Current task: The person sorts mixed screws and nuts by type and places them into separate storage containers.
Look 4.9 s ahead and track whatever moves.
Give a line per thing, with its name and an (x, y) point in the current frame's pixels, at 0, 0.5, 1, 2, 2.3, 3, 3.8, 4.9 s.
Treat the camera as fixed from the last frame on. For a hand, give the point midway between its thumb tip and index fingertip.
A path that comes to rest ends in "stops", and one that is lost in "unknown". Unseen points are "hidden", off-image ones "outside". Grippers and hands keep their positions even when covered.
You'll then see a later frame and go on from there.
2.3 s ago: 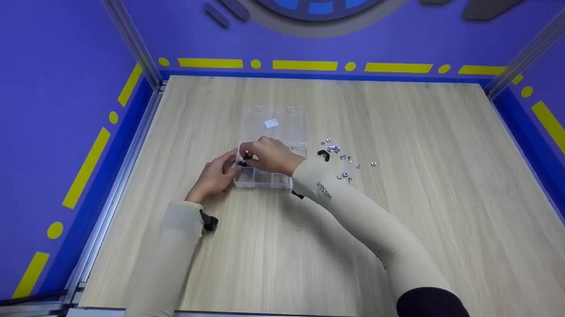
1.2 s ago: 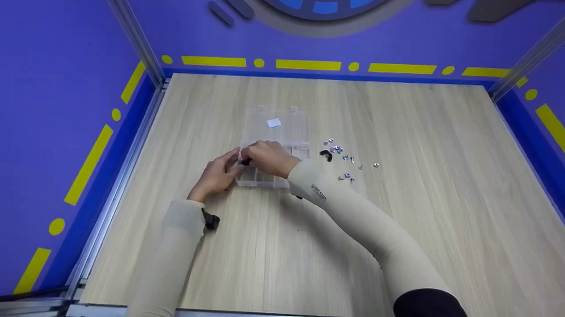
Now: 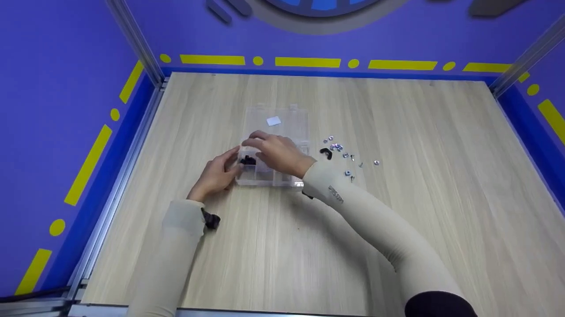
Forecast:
black wing nut: (327, 153) (327, 153) (327, 153) (328, 150) (328, 150) (329, 146) (304, 140) (256, 148)
right hand: (254, 152) (300, 137) (323, 148) (328, 156) (327, 156) (331, 152) (308, 145) (259, 154)

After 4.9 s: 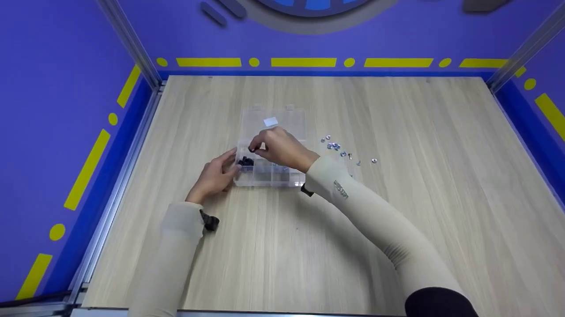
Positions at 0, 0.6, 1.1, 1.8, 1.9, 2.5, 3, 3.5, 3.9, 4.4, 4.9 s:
black wing nut: (252, 149) (245, 159) stops
right hand: (256, 154) (248, 163) (245, 169) (245, 173) (246, 172) (246, 170) (265, 151) (306, 133) (324, 135) (330, 140) (331, 140)

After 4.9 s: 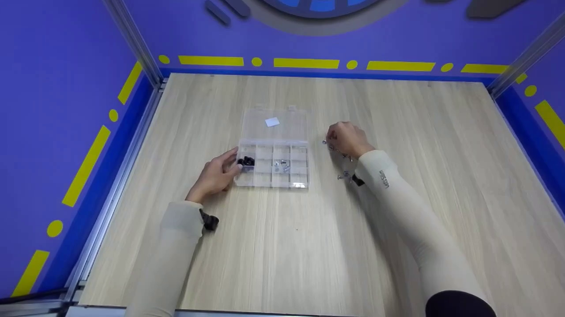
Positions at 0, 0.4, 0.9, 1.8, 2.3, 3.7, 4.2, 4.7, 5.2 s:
silver nut: (329, 138) (326, 135) (317, 133) (299, 131) (287, 136) (279, 150) stops
right hand: (332, 142) (329, 138) (321, 136) (304, 136) (292, 141) (284, 159) (283, 160) (290, 145) (324, 139)

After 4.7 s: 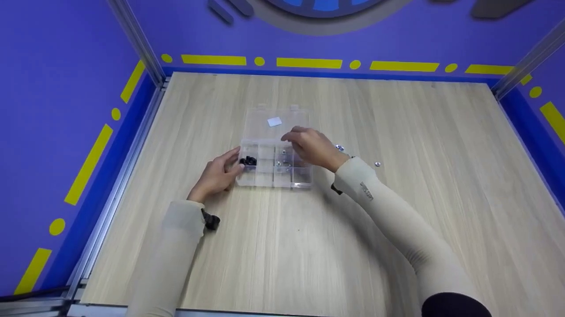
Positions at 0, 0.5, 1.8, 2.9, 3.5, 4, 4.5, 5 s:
silver nut: (340, 147) hidden (338, 145) (337, 143) (327, 139) (311, 136) (299, 139) (289, 139)
right hand: (292, 145) (327, 140) (338, 149) (338, 147) (329, 143) (316, 140) (303, 144) (294, 143)

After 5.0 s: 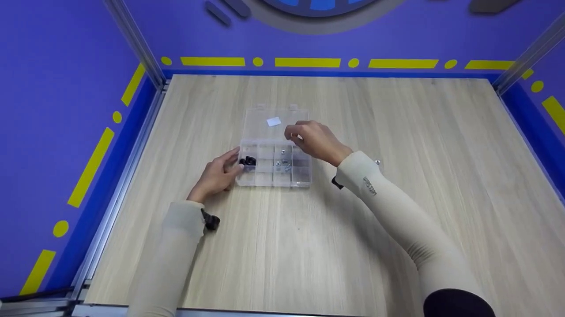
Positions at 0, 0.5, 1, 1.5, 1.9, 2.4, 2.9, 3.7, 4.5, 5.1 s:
silver nut: (288, 138) (284, 142) (282, 147) stops
right hand: (293, 143) (290, 146) (293, 152) (291, 157) (289, 158) (288, 158) (295, 145) (346, 142) (370, 160) (373, 161)

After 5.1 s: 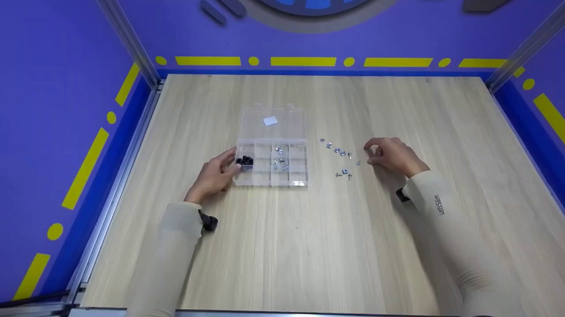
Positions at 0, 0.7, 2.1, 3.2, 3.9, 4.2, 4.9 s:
silver nut: (369, 157) (367, 156) (353, 142) (315, 141) (291, 141) (283, 141) (280, 148)
right hand: (369, 159) (370, 162) (356, 147) (318, 145) (296, 146) (292, 146) (291, 154)

